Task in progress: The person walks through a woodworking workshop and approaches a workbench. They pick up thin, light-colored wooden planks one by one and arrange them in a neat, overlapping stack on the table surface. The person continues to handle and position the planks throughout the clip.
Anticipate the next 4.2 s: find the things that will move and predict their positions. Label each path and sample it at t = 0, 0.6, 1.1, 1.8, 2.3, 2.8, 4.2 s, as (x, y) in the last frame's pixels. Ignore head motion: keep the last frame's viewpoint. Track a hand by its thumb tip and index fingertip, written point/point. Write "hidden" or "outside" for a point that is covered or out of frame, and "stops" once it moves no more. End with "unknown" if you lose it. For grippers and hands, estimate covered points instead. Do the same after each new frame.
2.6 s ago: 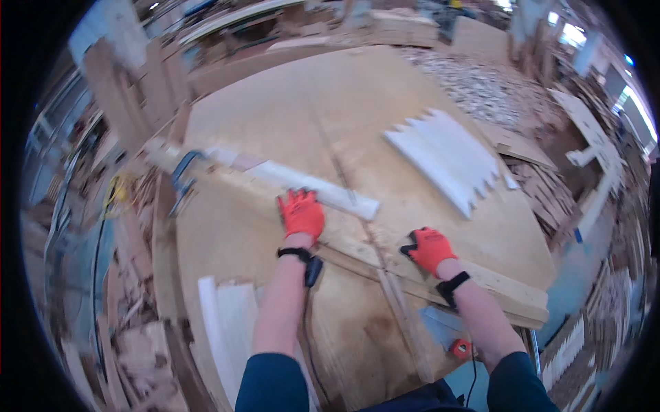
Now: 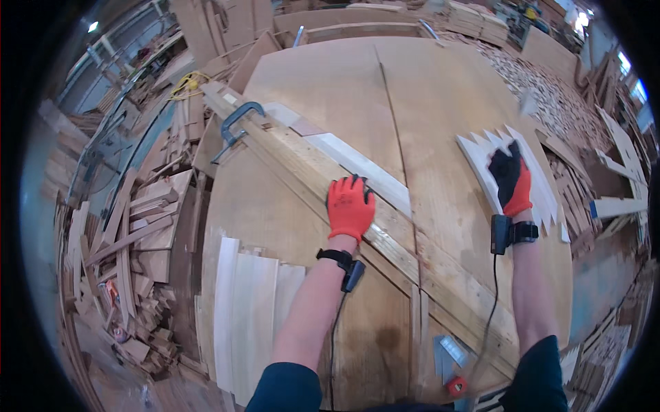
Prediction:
pale wooden plank: (359, 166) (360, 164) (458, 163) (486, 192) (491, 194) stops
beige wooden plank: (286, 304) (273, 308) (262, 312) (255, 321) (370, 220) (457, 244) (446, 241)
left hand: (369, 192)/(361, 180) (348, 228)/(340, 208) (267, 285)/(234, 264) (280, 281)/(257, 243) (435, 287)/(461, 261) (453, 265)/(453, 224) (345, 239)/(328, 219)
right hand: (515, 145)/(502, 138) (387, 200)/(394, 176) (478, 209)/(482, 185) (493, 229)/(508, 203) (477, 251)/(457, 245) (509, 280)/(509, 267) (460, 265)/(458, 246)

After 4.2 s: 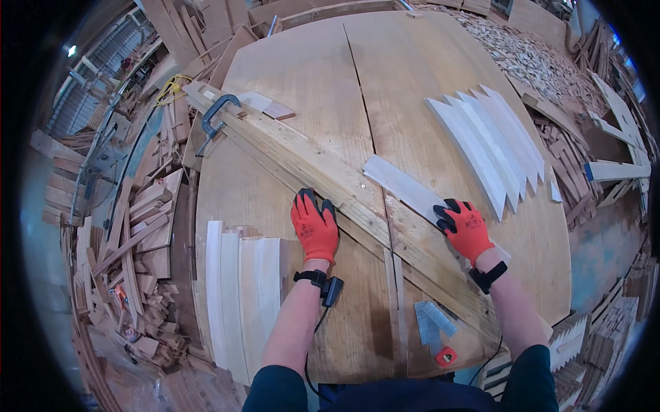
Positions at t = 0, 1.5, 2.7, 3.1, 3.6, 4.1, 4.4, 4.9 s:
large plywood saw sled with diagonal fence: (376, 191) (361, 79) (372, 90) (383, 170) stops
beige wooden plank: (431, 205) (411, 102) (421, 117) (430, 154) (455, 184) (470, 211) (440, 182) (368, 153)
small triangular wood offcut: hidden hidden (365, 89) (365, 89) (368, 157) (479, 154) hidden hidden
left hand: (326, 209)/(309, 191) (327, 100)/(313, 93) (329, 116)/(314, 106) (327, 160)/(311, 146) (381, 158)/(360, 141) (485, 159)/(485, 134) (435, 177)/(437, 149) (352, 159)/(349, 141)
right hand: (445, 229)/(442, 210) (418, 113)/(418, 103) (424, 126)/(426, 112) (434, 160)/(437, 150) (468, 228)/(486, 205) (488, 257)/(504, 240) (468, 234)/(484, 209) (426, 192)/(425, 173)

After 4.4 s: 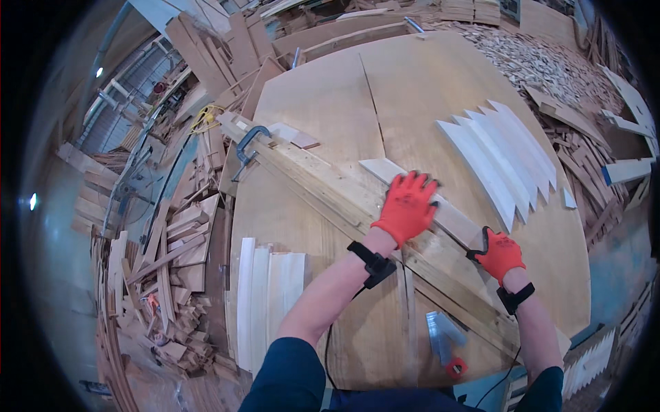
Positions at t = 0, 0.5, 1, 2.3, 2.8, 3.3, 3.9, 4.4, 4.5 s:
large plywood saw sled with diagonal fence: (390, 201) (390, 201) (390, 201) (391, 190) (391, 207) (386, 219) (386, 232) (385, 213) (386, 198)
beige wooden plank: (440, 209) (376, 186) (361, 181) (361, 161) (365, 175) (365, 181) (365, 194) (357, 183) (353, 180)
small beige wood offcut: hidden hidden hidden hidden hidden (401, 221) (401, 221) (407, 211) (408, 201)
left hand: (432, 206)/(433, 180) (363, 191)/(360, 175) (343, 187)/(341, 173) (357, 169)/(350, 159) (362, 183)/(355, 172) (365, 194)/(358, 183) (358, 201)/(353, 194) (354, 194)/(352, 187) (355, 193)/(353, 186)
right hand: (471, 257)/(488, 231) (431, 218)/(431, 200) (399, 207)/(408, 198) (445, 251)/(460, 235) (447, 267)/(460, 252) (447, 279)/(460, 264) (442, 287)/(456, 272) (414, 223)/(428, 209) (416, 219)/(429, 209)

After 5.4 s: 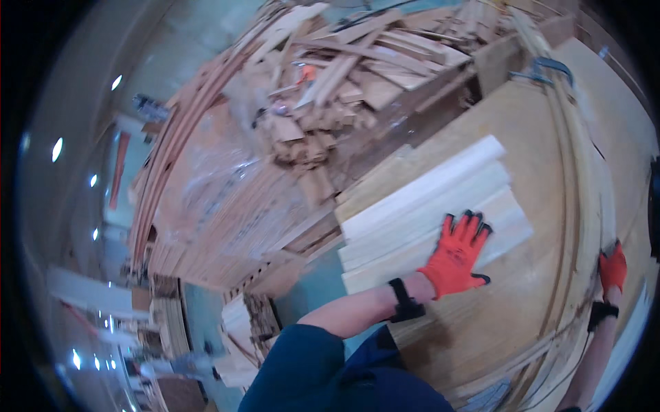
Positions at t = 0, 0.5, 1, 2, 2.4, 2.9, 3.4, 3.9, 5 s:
large plywood saw sled with diagonal fence: (608, 283) (608, 283) (608, 283) (608, 283) (608, 283) (608, 283) (608, 283) (605, 289) (589, 283)
beige wooden plank: (608, 221) (615, 295) hidden hidden hidden hidden hidden hidden hidden
white wooden plank: (423, 187) (423, 187) (438, 168) (576, 230) (606, 344) (588, 356) (588, 357) (595, 345) (588, 332)
left hand: (486, 275)/(487, 226) (448, 211)/(434, 168) (419, 176)/(420, 155) (566, 222)/(580, 219) (521, 330)/(548, 323) (475, 274)/(498, 267) (502, 298)/(522, 277) (551, 286)/(561, 256) (555, 278)/(567, 254)
right hand: (608, 259)/(622, 241) (593, 337)/(612, 324) unknown

